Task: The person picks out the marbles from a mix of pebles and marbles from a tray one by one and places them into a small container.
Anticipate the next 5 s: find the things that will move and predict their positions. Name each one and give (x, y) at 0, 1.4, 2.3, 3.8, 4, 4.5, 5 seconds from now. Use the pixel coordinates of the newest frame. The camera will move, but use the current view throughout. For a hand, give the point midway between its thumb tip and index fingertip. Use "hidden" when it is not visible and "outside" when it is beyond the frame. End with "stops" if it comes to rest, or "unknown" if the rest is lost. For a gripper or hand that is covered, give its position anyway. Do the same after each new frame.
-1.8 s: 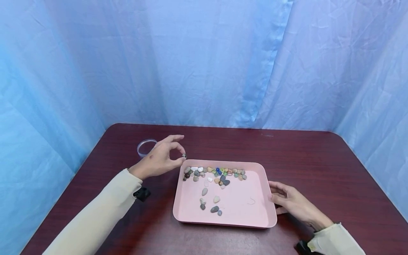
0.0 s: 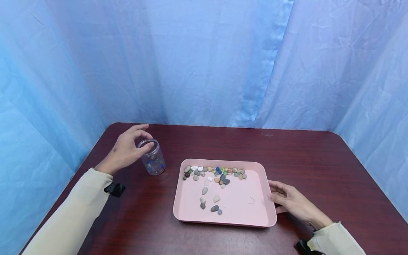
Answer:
left hand: (157, 143) (194, 154) (213, 167) (222, 170) (222, 171) (221, 173) (219, 175)

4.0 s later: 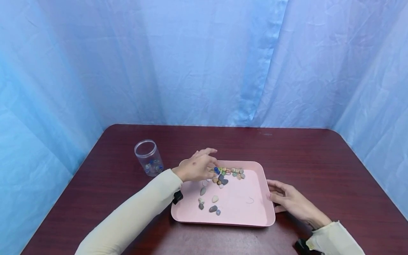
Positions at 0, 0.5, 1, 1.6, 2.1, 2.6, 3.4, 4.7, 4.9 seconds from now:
clear glass marble: hidden hidden hidden (215, 168) (207, 163) (193, 156) (152, 143) hidden hidden
left hand: (221, 171) (220, 173) (218, 175) (217, 171) (208, 164) (195, 157) (156, 145) (182, 146) (192, 149)

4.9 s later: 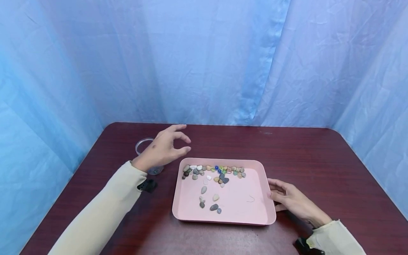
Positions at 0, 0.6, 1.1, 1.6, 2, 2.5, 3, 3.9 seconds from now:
clear yellowish marble: (213, 169) (213, 169) (213, 169) (213, 169) (214, 169) (214, 168) (211, 160) (182, 140)
left hand: (193, 147) (212, 156) (217, 163) (218, 169) (217, 169) (217, 170) (213, 162) (185, 143)

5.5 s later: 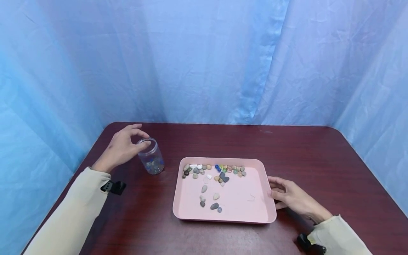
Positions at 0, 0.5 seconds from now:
left hand: (153, 142) (175, 139)

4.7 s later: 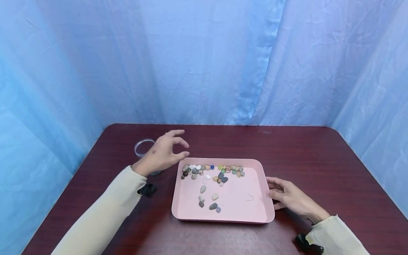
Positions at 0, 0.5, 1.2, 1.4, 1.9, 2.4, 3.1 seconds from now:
blue marble: (212, 167) (212, 167) (212, 169) (210, 165) (204, 155) (171, 143) hidden
left hand: (191, 151) (214, 166) (215, 172) (213, 173) (205, 158) (174, 145) (167, 142)

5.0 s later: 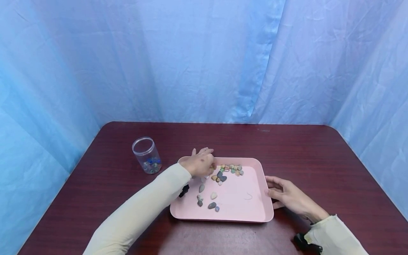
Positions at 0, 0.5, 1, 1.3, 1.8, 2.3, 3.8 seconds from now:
yellow swirl marble: (215, 166) (209, 163) (172, 142) (150, 140) hidden hidden hidden
green swirl marble: (222, 169) (222, 169) (222, 169) (222, 169) (222, 169) (222, 169) (188, 147)
left hand: (215, 170) (212, 164) (175, 144) (156, 142) (178, 143) (209, 156) (195, 152)

